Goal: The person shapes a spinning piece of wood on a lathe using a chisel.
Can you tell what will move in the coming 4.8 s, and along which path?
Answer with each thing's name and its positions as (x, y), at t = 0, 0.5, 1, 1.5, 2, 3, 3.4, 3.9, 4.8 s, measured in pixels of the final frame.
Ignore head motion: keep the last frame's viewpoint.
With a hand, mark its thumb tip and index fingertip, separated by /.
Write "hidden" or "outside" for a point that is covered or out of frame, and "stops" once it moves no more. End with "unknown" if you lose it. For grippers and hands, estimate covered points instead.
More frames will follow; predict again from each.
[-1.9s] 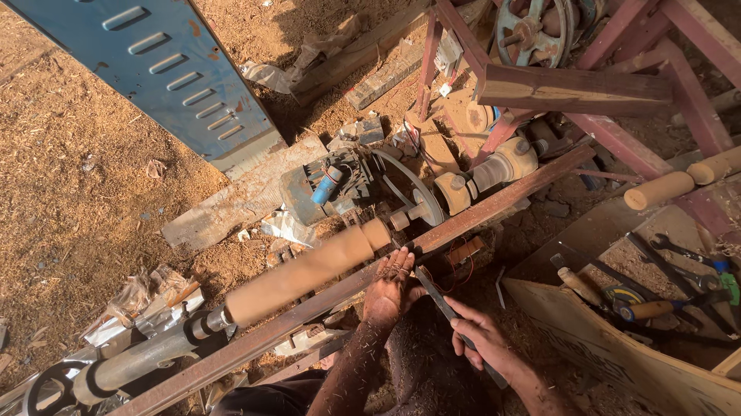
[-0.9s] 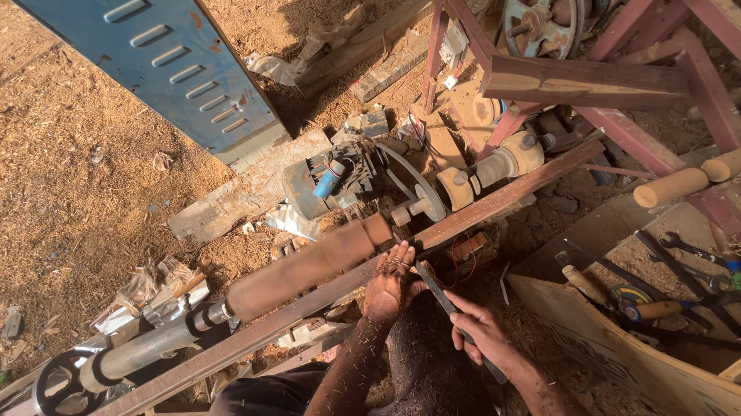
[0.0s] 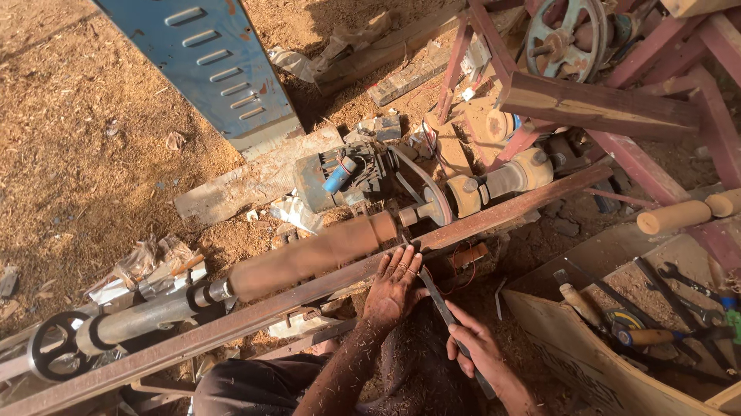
long flat metal chisel: (446, 314) (448, 316) (456, 310) (453, 311) (446, 314) (458, 303) (446, 310) (440, 306) (456, 303)
right hand: (453, 328)/(448, 303) (456, 326)/(448, 302) (464, 318)/(454, 295) (460, 319)/(451, 296) (452, 326)/(448, 300) (468, 313)/(457, 290) (452, 322)/(446, 297) (448, 321)/(443, 296) (465, 314)/(455, 290)

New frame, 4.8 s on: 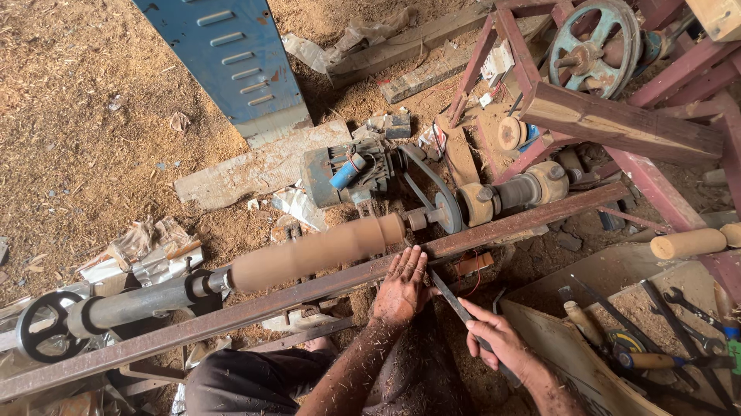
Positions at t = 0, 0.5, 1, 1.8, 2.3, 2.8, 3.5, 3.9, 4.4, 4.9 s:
long flat metal chisel: (462, 312) (443, 320) (444, 317) (453, 313) (437, 322) (435, 328) (430, 335) stops
left hand: (438, 291)/(421, 250) (429, 296)/(418, 252) (427, 295)/(414, 253) (426, 287)/(412, 253) (371, 329)/(370, 323) (343, 381)/(341, 380) (349, 375)/(341, 377) (351, 366)/(346, 358) (365, 346)/(361, 349) (418, 313)/(414, 274)
right hand: (471, 323)/(461, 299) (447, 333)/(446, 307) (451, 331)/(446, 305) (461, 326)/(453, 301) (448, 341)/(443, 315) (441, 350)/(439, 322) (436, 355)/(435, 326) (435, 354)/(434, 326) (436, 355)/(436, 326) (442, 352)/(441, 324)

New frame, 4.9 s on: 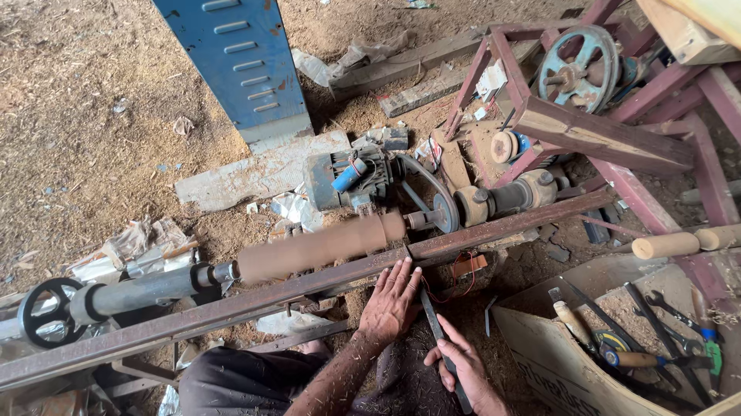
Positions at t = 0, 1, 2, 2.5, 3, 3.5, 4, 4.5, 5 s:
long flat metal chisel: (435, 327) (445, 314) (443, 316) (437, 321) (432, 324) (430, 324) (433, 322) (434, 319) (427, 322)
left hand: (420, 303)/(417, 266) (430, 295)/(414, 254) (430, 294)/(414, 253) (419, 297)/(405, 257) stops
right hand: (442, 341)/(440, 317) (454, 326)/(446, 303) (451, 328)/(444, 303) (443, 331)/(435, 307) (438, 333)/(432, 308) (436, 333)/(431, 308) (437, 331)/(432, 307) (440, 330)/(433, 306) (432, 334)/(429, 308)

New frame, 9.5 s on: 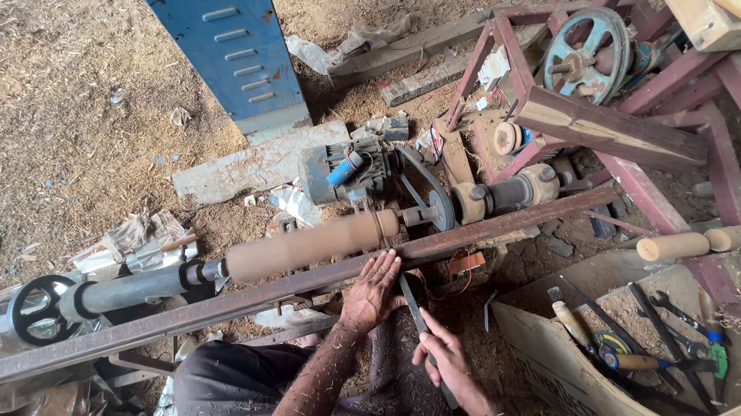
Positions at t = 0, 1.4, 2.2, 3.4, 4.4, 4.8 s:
long flat metal chisel: (420, 325) (418, 327) (423, 324) (396, 331) (399, 327) (402, 323)
left hand: (409, 301)/(396, 257) (407, 302)/(397, 256) (407, 299)/(399, 256) (390, 301)/(394, 261) stops
right hand: (425, 336)/(424, 309) (422, 339)/(421, 311) (427, 336)/(426, 308) (395, 341)/(402, 314) (399, 340)/(406, 313) (403, 339)/(408, 312)

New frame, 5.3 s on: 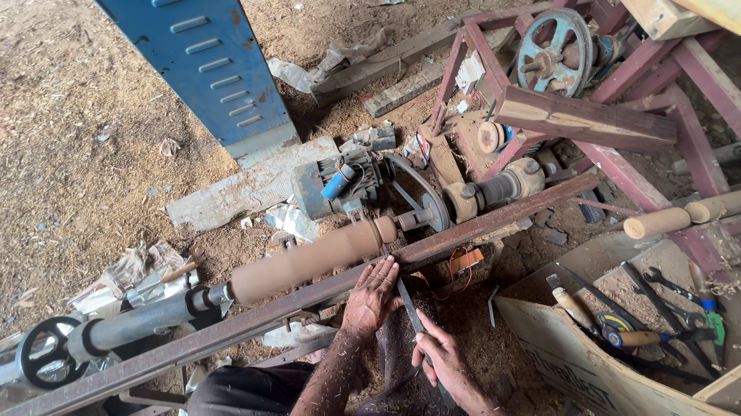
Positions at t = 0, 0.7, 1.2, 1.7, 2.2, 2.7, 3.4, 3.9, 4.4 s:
long flat metal chisel: (417, 325) (434, 321) (419, 329) (420, 329) (426, 328) (435, 330) (480, 287) (439, 315) (441, 315)
left hand: (404, 301)/(395, 262) (417, 302)/(398, 263) (412, 308)/(400, 266) (410, 309)/(401, 266) (413, 307)/(404, 267) (416, 306)/(412, 270) (474, 333)/(469, 323) (420, 311)/(419, 276) (428, 305)/(416, 266)
right hand: (420, 337)/(421, 310) (441, 334)/(435, 306) (425, 346)/(424, 317) (425, 346)/(424, 319) (433, 344)/(430, 317) (441, 343)/(438, 319) (472, 319)/(456, 310) (442, 340)/(447, 312) (448, 331)/(448, 308)

